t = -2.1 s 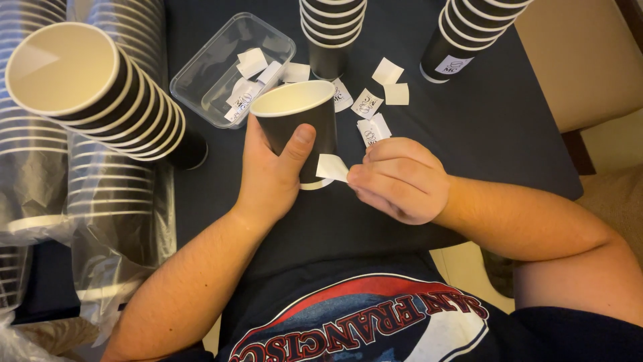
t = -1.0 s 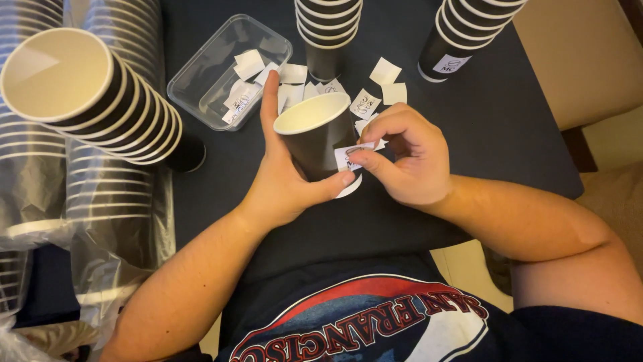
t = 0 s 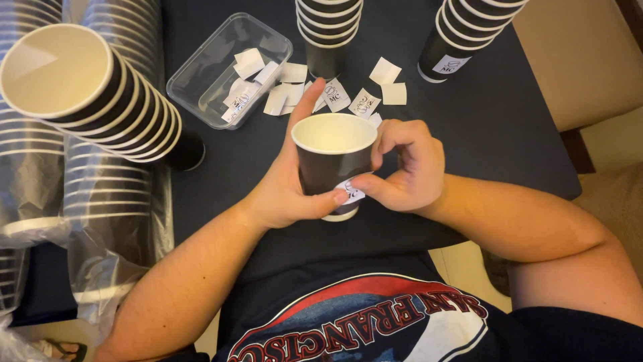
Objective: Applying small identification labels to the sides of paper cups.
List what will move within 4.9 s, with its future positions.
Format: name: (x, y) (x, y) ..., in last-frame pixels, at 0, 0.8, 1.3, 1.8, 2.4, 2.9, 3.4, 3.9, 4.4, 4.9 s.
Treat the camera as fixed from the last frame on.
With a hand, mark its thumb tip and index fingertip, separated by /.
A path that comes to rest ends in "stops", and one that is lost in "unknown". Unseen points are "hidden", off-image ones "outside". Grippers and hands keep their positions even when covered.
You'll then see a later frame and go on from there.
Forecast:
black paper cup: (335, 161) (321, 159) (308, 155) (277, 115) (292, 124) (281, 101) stops
white MC logo label: (350, 191) (333, 175) (325, 178) (304, 140) (306, 146) (295, 127) stops
white MC logo label: (336, 96) (336, 96) (336, 96) (336, 96) (336, 96) (336, 96) (335, 99) (341, 107) (344, 141) (328, 154)
left hand: (348, 194)/(320, 84) (318, 170)/(321, 87) (323, 175)/(297, 83) (300, 142)/(251, 59) (302, 148)/(288, 77) (287, 128)/(275, 72) (293, 124)/(275, 70) (300, 125)/(292, 87) (324, 137)/(326, 136) (320, 142)/(325, 140)
right hand: (354, 180)/(384, 153) (340, 202)/(378, 169) (366, 147)/(387, 150) (340, 145)/(339, 125) (335, 160)/(333, 121) (331, 171)/(327, 149) (336, 121)/(335, 101) (336, 122)/(340, 111) (331, 138)/(330, 126) (335, 152)/(328, 142)

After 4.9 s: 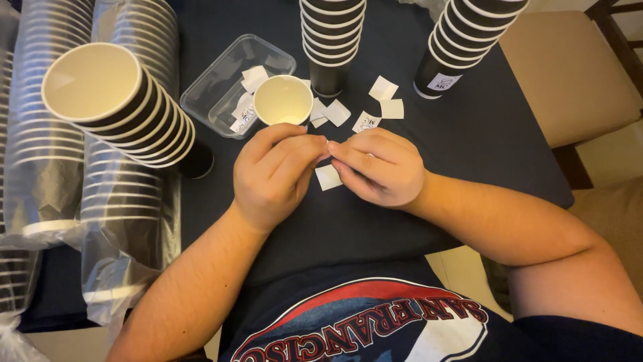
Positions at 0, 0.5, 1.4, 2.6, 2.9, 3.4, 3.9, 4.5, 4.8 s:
white MC logo label: (330, 146) (332, 147) (332, 152) (332, 153) (334, 151) (334, 155) (335, 155) (334, 156) (331, 159)
left hand: (322, 146)/(327, 145) (321, 150)/(328, 149) (318, 155)/(328, 156) (320, 155)/(329, 158) (325, 156)/(330, 157) (318, 159)/(322, 163) stops
right hand: (336, 158)/(330, 148) (340, 159)/(332, 152) (340, 164)/(334, 158) (341, 165)/(334, 160) (341, 165)/(334, 160) (342, 168)/(334, 163) stops

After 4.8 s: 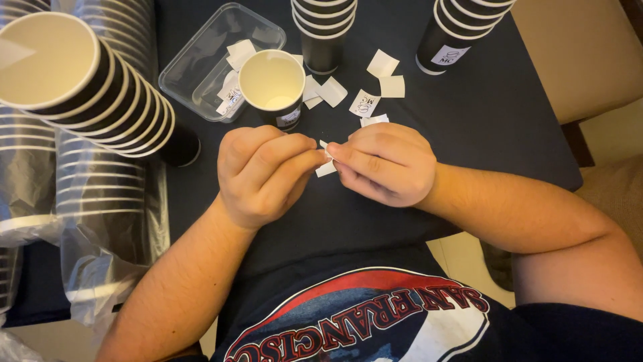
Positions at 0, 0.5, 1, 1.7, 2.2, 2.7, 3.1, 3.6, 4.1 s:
white MC logo label: (327, 148) (339, 154) (395, 84) (395, 92) (387, 116) (373, 138) (370, 136) (334, 112) (285, 127)
stack of black paper cups: (99, 93) (99, 93) (99, 93) (99, 93) (213, 169) (301, 177) (323, 157) (269, 134) (203, 146)
nested pair of black paper cups: hidden hidden hidden hidden hidden hidden (184, 164) (172, 209) (198, 235)
left hand: (316, 149)/(316, 152) (319, 146)/(319, 144) (317, 105)/(308, 85) (149, 63)/outside (187, 188)/(118, 107) (269, 209)/(228, 140) (159, 198)/(113, 123) (211, 240)/(148, 139) (224, 269)/(159, 144)
right hand: (340, 158)/(332, 150) (334, 160)/(330, 142) (375, 87)/(381, 79) (377, 86)/(396, 71) (357, 122)/(362, 64) (340, 222)/(343, 88) (334, 199)/(346, 79) (289, 186)/(316, 51) (235, 201)/(252, 65)

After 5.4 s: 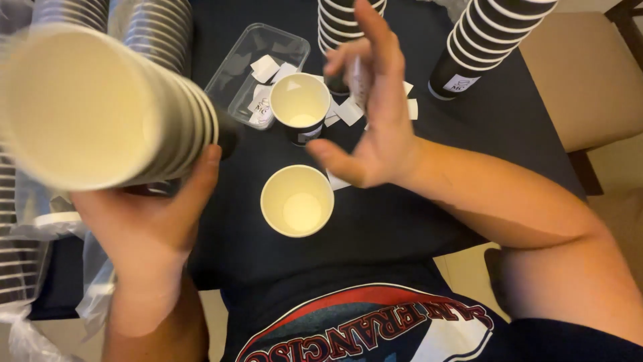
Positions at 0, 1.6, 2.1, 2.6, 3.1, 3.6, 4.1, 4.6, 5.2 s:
white MC logo label: (358, 80) (344, 134) (377, 198) (362, 258) (378, 226) (357, 234) (350, 206) (324, 180) (360, 151)
white label backing paper: hidden hidden hidden hidden hidden hidden (379, 204) (379, 135) hidden
stack of black paper cups: (126, 113) (203, 119) stops
left hand: (217, 150)/(123, 108) (240, 305)/(215, 326) (358, 183)/(354, 167) (366, 232)/(372, 232) (352, 225)/(357, 215) (358, 217)/(355, 210) (323, 203)/(318, 207) (293, 179)/(291, 183) (342, 236)/(307, 150)
right hand: (315, 143)/(364, 13) (345, 153)/(340, 104) (382, 213)/(421, 156) (377, 243)/(395, 261) (374, 257)/(383, 237) (372, 210)/(360, 207) (412, 187)/(399, 185) (381, 121)/(396, 100) (377, 143)/(371, 142)

